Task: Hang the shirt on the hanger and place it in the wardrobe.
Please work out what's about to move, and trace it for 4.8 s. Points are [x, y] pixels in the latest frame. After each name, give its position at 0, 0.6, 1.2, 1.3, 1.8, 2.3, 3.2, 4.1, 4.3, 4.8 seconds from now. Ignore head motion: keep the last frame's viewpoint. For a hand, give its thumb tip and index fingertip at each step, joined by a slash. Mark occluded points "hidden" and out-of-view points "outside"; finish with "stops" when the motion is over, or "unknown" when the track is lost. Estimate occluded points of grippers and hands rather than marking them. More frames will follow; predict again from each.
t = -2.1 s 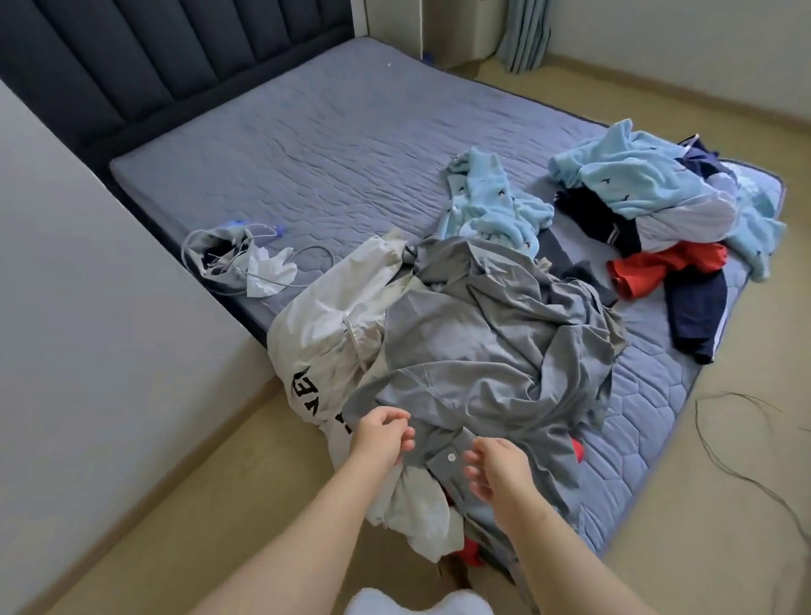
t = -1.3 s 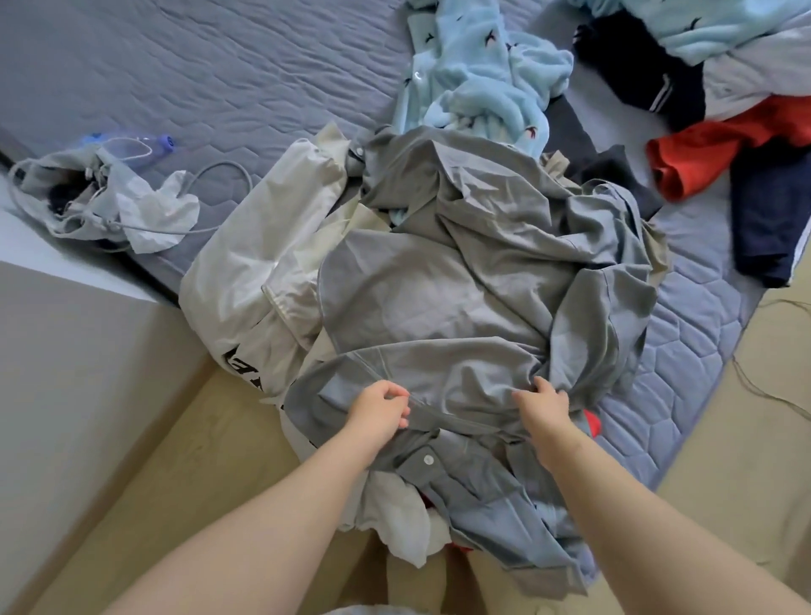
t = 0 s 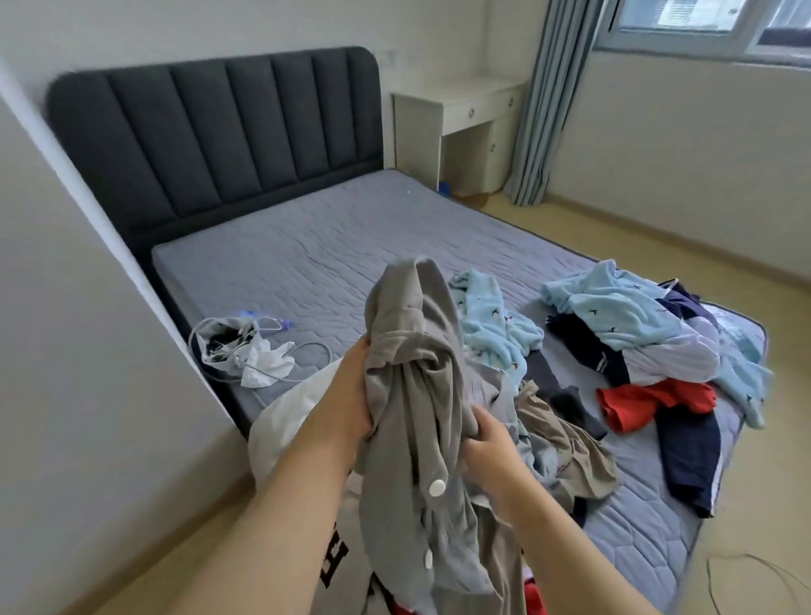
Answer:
gray button-up shirt: [418, 431] [397, 471] [396, 479] [399, 467] [376, 447] [382, 458] [389, 460] [392, 473] [394, 459] [382, 431]
right hand: [448, 444]/[435, 414] [436, 371]/[423, 373] [415, 362]/[392, 361] [425, 373]/[413, 364] [413, 369]/[403, 370] [422, 345]/[430, 379] [440, 350]/[450, 329] [408, 365]/[395, 354] [432, 364]/[429, 330] [443, 350]/[435, 357]

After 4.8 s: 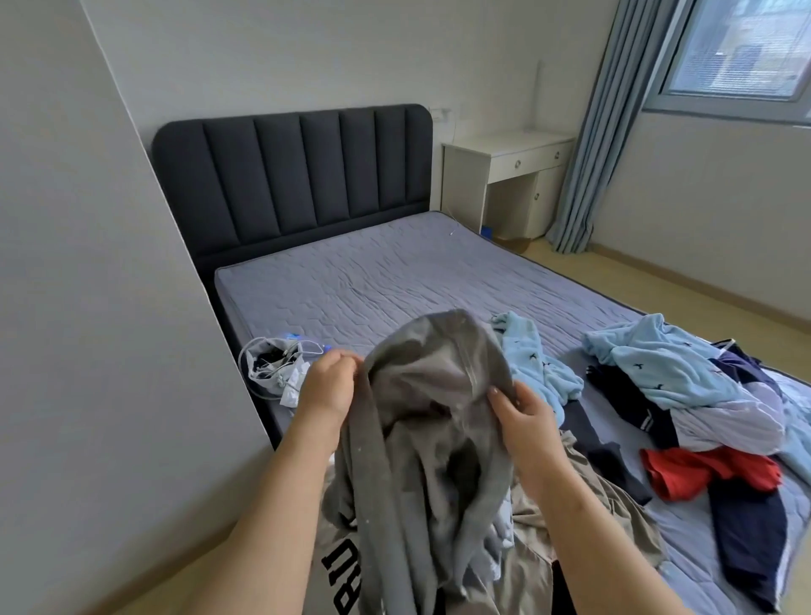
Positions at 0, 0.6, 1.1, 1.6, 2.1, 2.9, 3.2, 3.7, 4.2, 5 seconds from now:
gray button-up shirt: [424, 457] [407, 501] [349, 500] outside hidden hidden hidden hidden hidden hidden
left hand: [354, 361]/[369, 357] [398, 377]/[378, 391] [265, 418]/[276, 352] outside unknown
right hand: [487, 386]/[479, 391] [435, 418]/[442, 398] [376, 388]/[360, 392] [88, 554]/[67, 551] unknown

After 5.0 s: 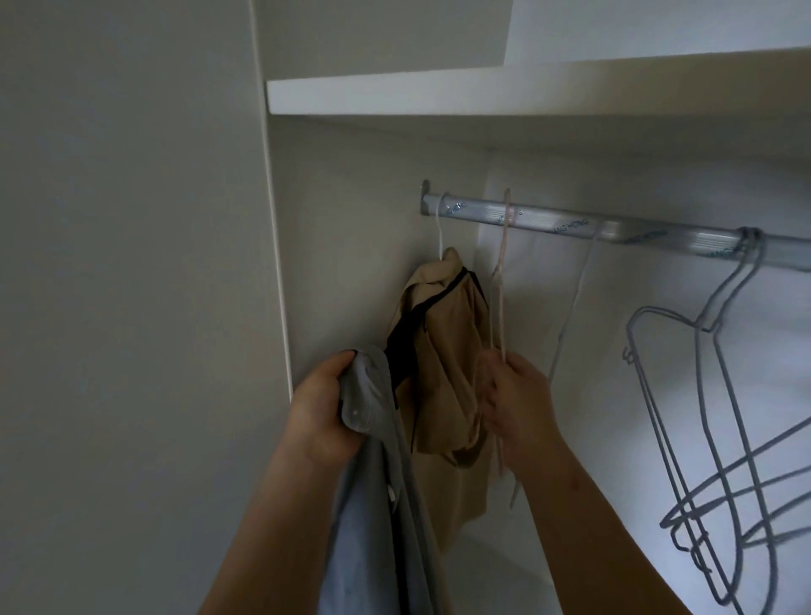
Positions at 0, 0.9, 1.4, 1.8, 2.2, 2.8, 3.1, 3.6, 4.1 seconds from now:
gray button-up shirt: [376, 495] outside hidden hidden hidden hidden hidden hidden hidden
pink clothes hanger: [498, 336] outside outside hidden hidden hidden hidden hidden hidden
left hand: [373, 368]/[383, 360] outside unknown
right hand: [484, 351]/[469, 364] outside unknown

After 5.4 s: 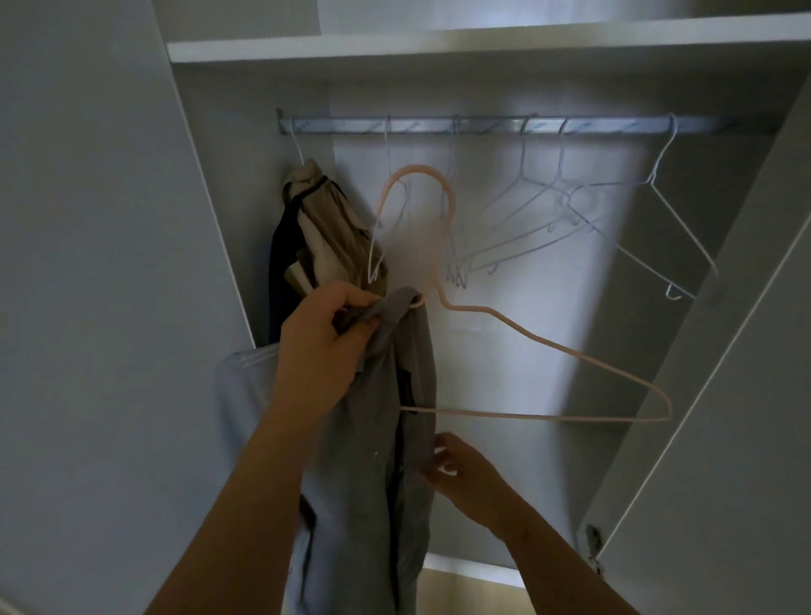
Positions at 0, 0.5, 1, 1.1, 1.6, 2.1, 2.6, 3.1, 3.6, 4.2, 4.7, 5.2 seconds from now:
gray button-up shirt: [361, 457] [377, 468] [381, 493] [380, 494] [424, 471] [421, 487] [440, 494] [446, 495] [424, 482] [374, 482] [371, 482] [404, 500]
pink clothes hanger: [437, 349] [385, 353] [402, 397] [405, 391] [424, 358] [428, 395] [472, 389] [472, 405] [435, 370] [370, 363] [348, 356] [420, 381]
left hand: [370, 315]/[376, 308] [323, 319]/[333, 301] [351, 346]/[358, 345] [362, 344]/[367, 337] [357, 359]/[367, 350] [378, 370]/[384, 373] [347, 367]/[358, 372] [430, 381]/[422, 380] [396, 337]/[386, 346] [329, 330]/[332, 328] [302, 325]/[308, 330] [379, 350]/[378, 349]
right hand: [415, 466]/[416, 458] [508, 404]/[503, 417] [533, 408]/[529, 422] [532, 399]/[527, 412] [515, 368]/[517, 366] [493, 359]/[490, 404] [538, 358]/[530, 398] [529, 365]/[519, 404] [565, 366]/[568, 348] [596, 381]/[593, 366] [585, 385]/[565, 372] [479, 368]/[471, 388]

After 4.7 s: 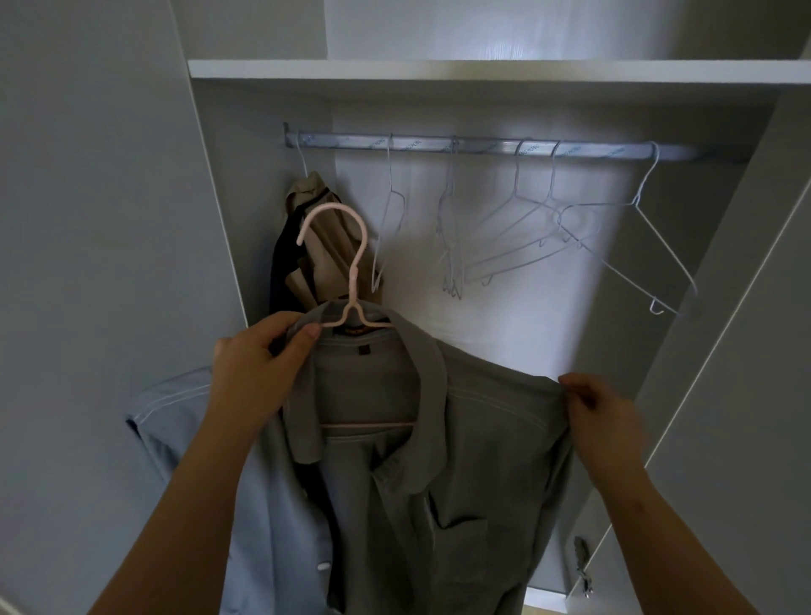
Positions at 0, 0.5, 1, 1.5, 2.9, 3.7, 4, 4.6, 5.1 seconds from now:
gray button-up shirt: [374, 476] [408, 489] [435, 464] [344, 387] [356, 296] [398, 310] [380, 306] [358, 314] [372, 309]
pink clothes hanger: [355, 355] [422, 379] [446, 368] [312, 261] [339, 182] [381, 200] [356, 187] [360, 179] hidden
left hand: [312, 325]/[318, 329] [386, 348]/[384, 349] [373, 339]/[381, 338] [286, 288]/[289, 281] [299, 236]/[305, 229] [295, 258]/[300, 254] [298, 256]/[303, 255] [305, 266]/[306, 263] [361, 410]/[365, 407]
right hand: [574, 388]/[556, 376] [477, 369]/[470, 387] [475, 370]/[465, 380] [324, 293]/[315, 287] [334, 223]/[344, 208] [400, 264]/[401, 267] [354, 242]/[353, 245] [335, 248]/[329, 256] [388, 411]/[383, 415]

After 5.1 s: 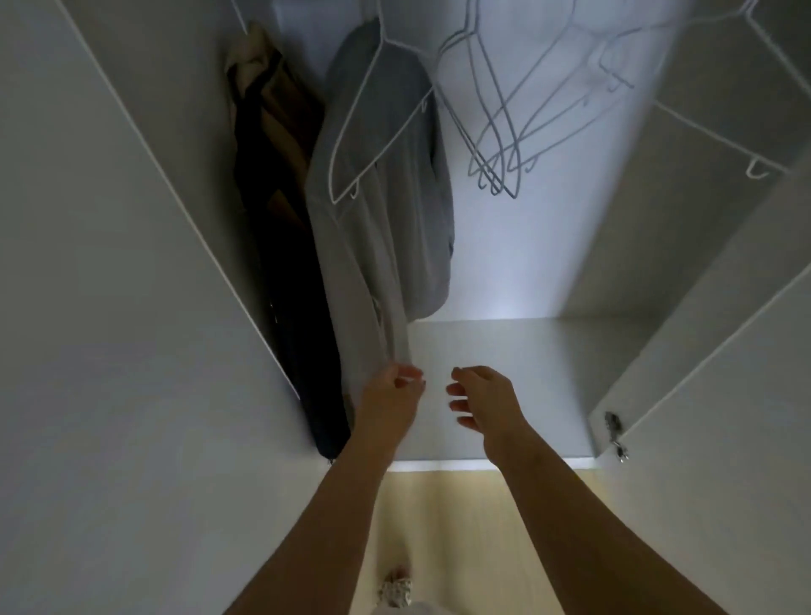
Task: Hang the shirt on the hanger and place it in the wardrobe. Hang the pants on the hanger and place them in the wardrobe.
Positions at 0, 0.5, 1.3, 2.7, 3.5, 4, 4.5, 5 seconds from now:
left hand: [417, 374]/[421, 371] [544, 593]/[552, 599] unknown
right hand: [453, 370]/[448, 377] outside unknown

